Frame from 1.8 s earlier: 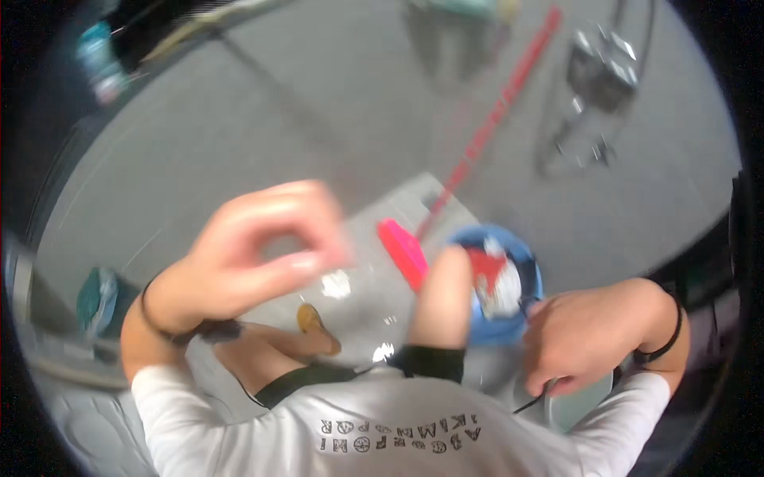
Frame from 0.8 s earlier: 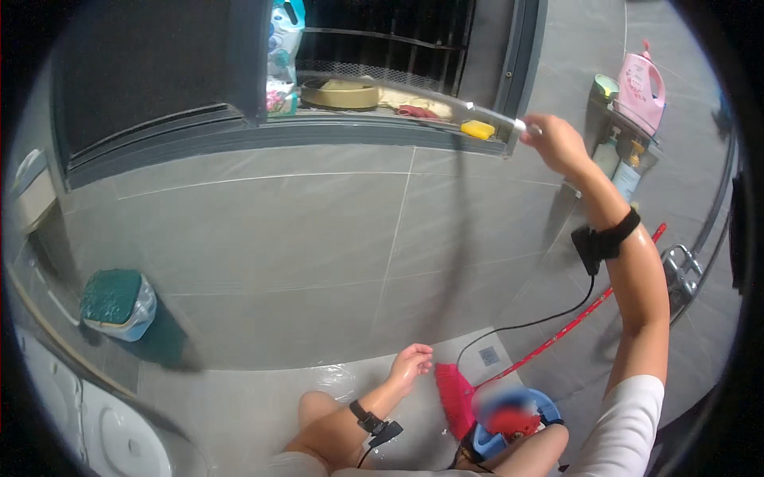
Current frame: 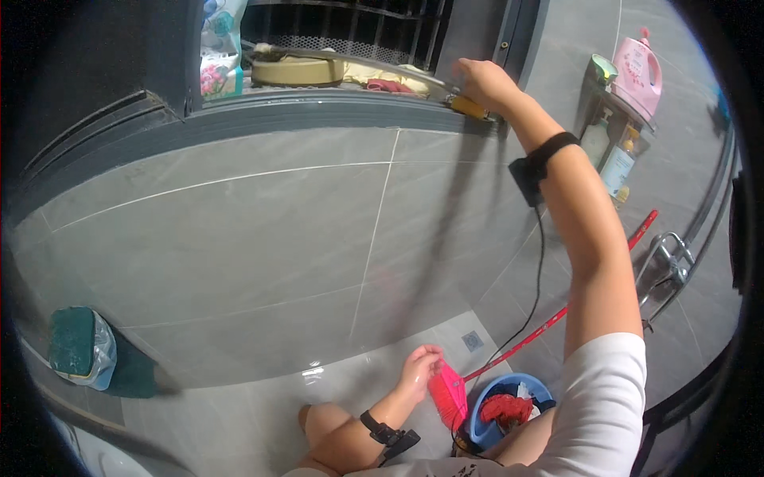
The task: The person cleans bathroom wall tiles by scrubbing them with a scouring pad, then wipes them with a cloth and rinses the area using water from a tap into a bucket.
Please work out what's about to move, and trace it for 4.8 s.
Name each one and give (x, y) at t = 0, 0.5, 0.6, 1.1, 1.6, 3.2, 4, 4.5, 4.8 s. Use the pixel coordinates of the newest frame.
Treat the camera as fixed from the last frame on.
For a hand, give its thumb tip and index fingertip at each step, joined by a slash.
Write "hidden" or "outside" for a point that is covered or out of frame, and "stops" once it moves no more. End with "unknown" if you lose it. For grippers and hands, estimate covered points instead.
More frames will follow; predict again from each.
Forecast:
long metal pole with white handle: (388, 70) (385, 69) (387, 67) (382, 80) (506, 134) stops
yellow soap bar: (468, 107) (468, 107) (468, 107) (468, 107) (468, 107) (375, 346) (372, 337) (278, 88) (292, 98)
steel wool scouring pad: hidden hidden hidden hidden (492, 87) (390, 329) (418, 358) (490, 372) (509, 335)
left hand: (437, 353)/(439, 347) (423, 354)/(427, 348) (420, 353)/(424, 347) (418, 348)/(419, 342) (411, 350)/(412, 345) (353, 323)/(373, 316) (335, 303)/(357, 303) (300, 86)/(255, 66) (426, 250)/(430, 231)
right hand: (468, 78)/(457, 64) (443, 92)/(459, 99) (447, 89)/(460, 94) (494, 91)/(486, 89) (491, 90)/(481, 76) (385, 326)/(387, 314) (425, 353)/(415, 346) (498, 368)/(493, 358) (509, 349)/(509, 318)

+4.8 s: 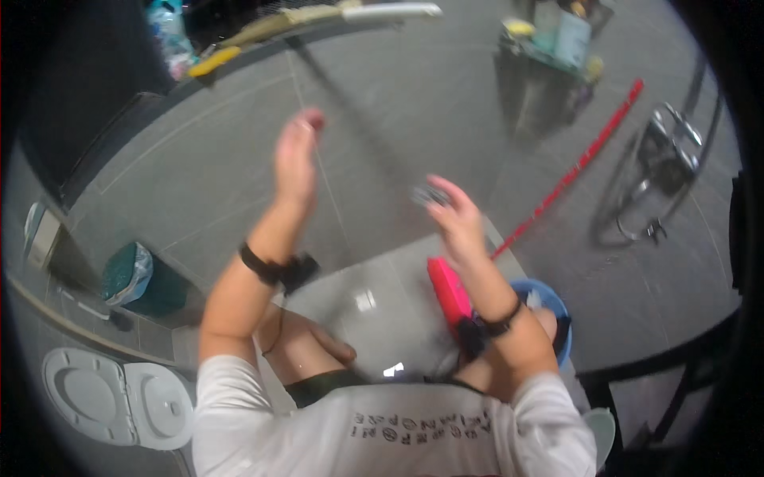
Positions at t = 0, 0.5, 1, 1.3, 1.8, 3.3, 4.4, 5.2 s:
steel wool scouring pad: (430, 196) (391, 184) (361, 179) (416, 180) (373, 196) hidden (381, 209) (399, 207)
left hand: (301, 117)/(315, 106) (344, 239)/(340, 225) (323, 257)/(326, 253) (338, 248)/(340, 245) (351, 247)/(351, 247) (353, 219)/(337, 203) unknown
right hand: (428, 208)/(431, 180) (385, 187)/(388, 171) (371, 174)/(367, 171) (405, 184)/(413, 178) (382, 201)/(383, 196) (417, 183)/(418, 180) (390, 211)/(390, 209) (428, 201)/(433, 200)

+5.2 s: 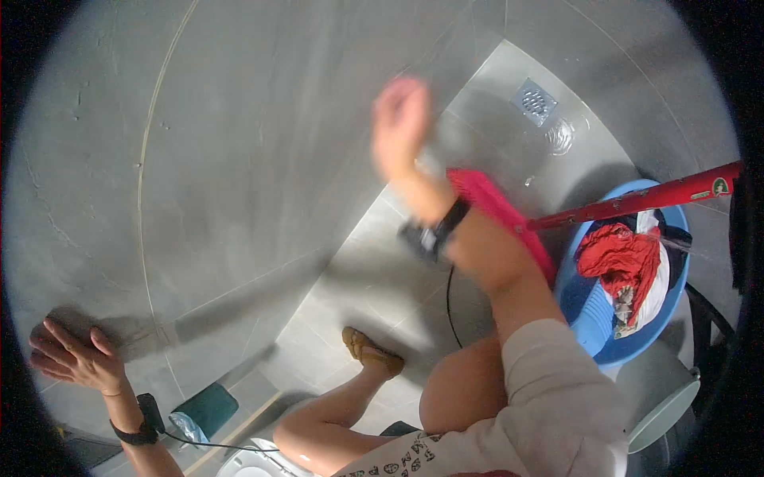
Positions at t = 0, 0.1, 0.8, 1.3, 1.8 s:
steel wool scouring pad: (322, 173) (326, 169) outside outside outside
right hand: (375, 108)/(383, 98) (343, 151)/(346, 141) outside outside outside

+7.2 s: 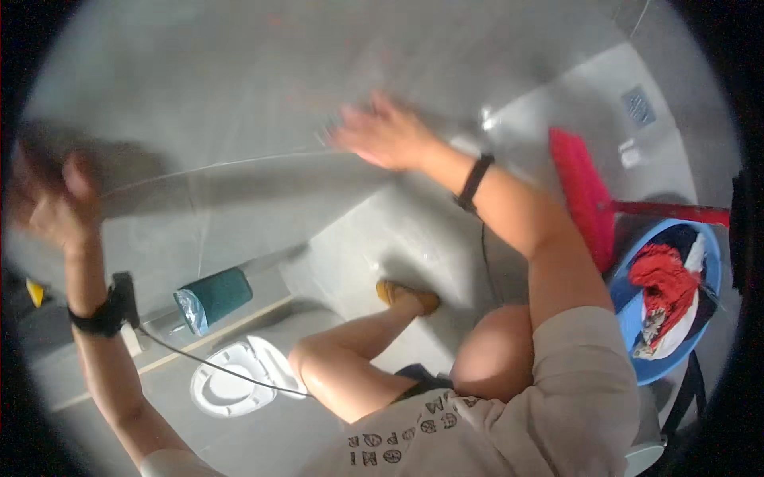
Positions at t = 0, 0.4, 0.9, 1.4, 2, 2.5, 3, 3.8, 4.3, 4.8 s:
steel wool scouring pad: (331, 131) outside (138, 156) (179, 181) (180, 221) (344, 191) (252, 202) hidden (117, 219) (254, 190)
right hand: (355, 145)/(325, 136) (214, 26)/(149, 8) (186, 172)/(142, 176) (210, 185)/(183, 188) (210, 215)/(184, 227) (354, 187)/(341, 186) (418, 138)/(405, 142) unknown

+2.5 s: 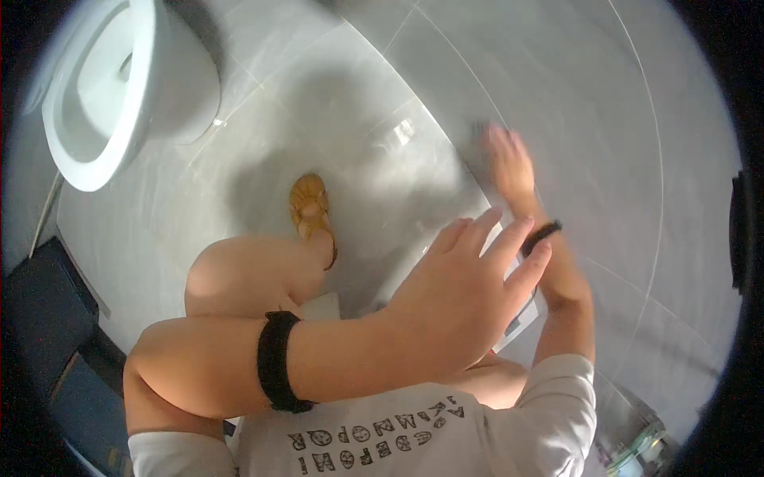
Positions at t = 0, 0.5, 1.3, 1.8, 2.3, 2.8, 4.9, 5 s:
steel wool scouring pad: (482, 132) (617, 186) hidden hidden (622, 201) (517, 155) (574, 165) (579, 149)
left hand: (520, 297)/(545, 243) (497, 294)/(531, 233) (528, 273)/(551, 254) (534, 258)/(557, 245) (533, 280)/(554, 261) (545, 305)/(569, 284) (497, 327)/(529, 296) (488, 323)/(519, 290)
right hand: (494, 157)/(489, 130) (515, 207)/(508, 188) unknown

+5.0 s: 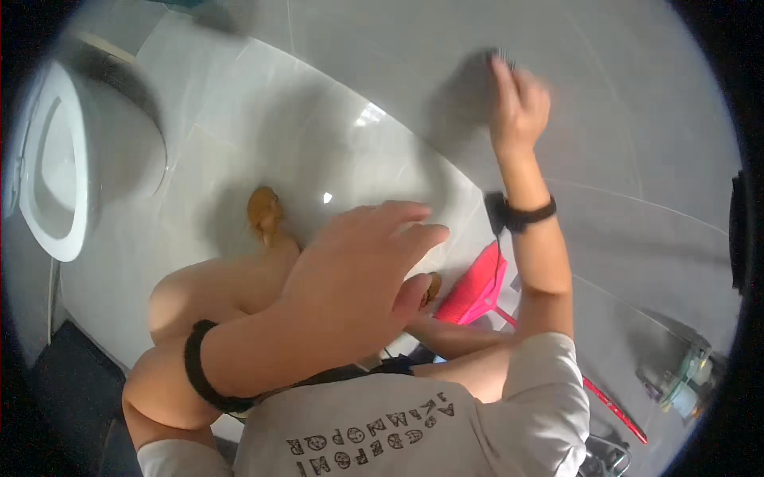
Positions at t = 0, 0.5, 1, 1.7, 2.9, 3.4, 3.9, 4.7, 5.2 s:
steel wool scouring pad: (500, 60) (499, 169) (552, 153) (709, 324) hidden hidden (520, 201) (537, 23) (463, 135)
left hand: (421, 274)/(447, 222) (394, 252)/(415, 188) (473, 255)/(501, 221) (494, 219)/(515, 204) (457, 188)/(469, 167) (437, 142)/(436, 124) (462, 182)/(476, 164) (381, 245)/(400, 206) (196, 228)/(210, 157)
right hand: (496, 87)/(493, 64) (499, 192)/(501, 170) (547, 169)/(570, 150) (718, 289)/(712, 304) (619, 272)/(606, 272) (642, 304)/(643, 312) (524, 194)/(521, 190) (537, 66)/(544, 28) (467, 151)/(456, 132)

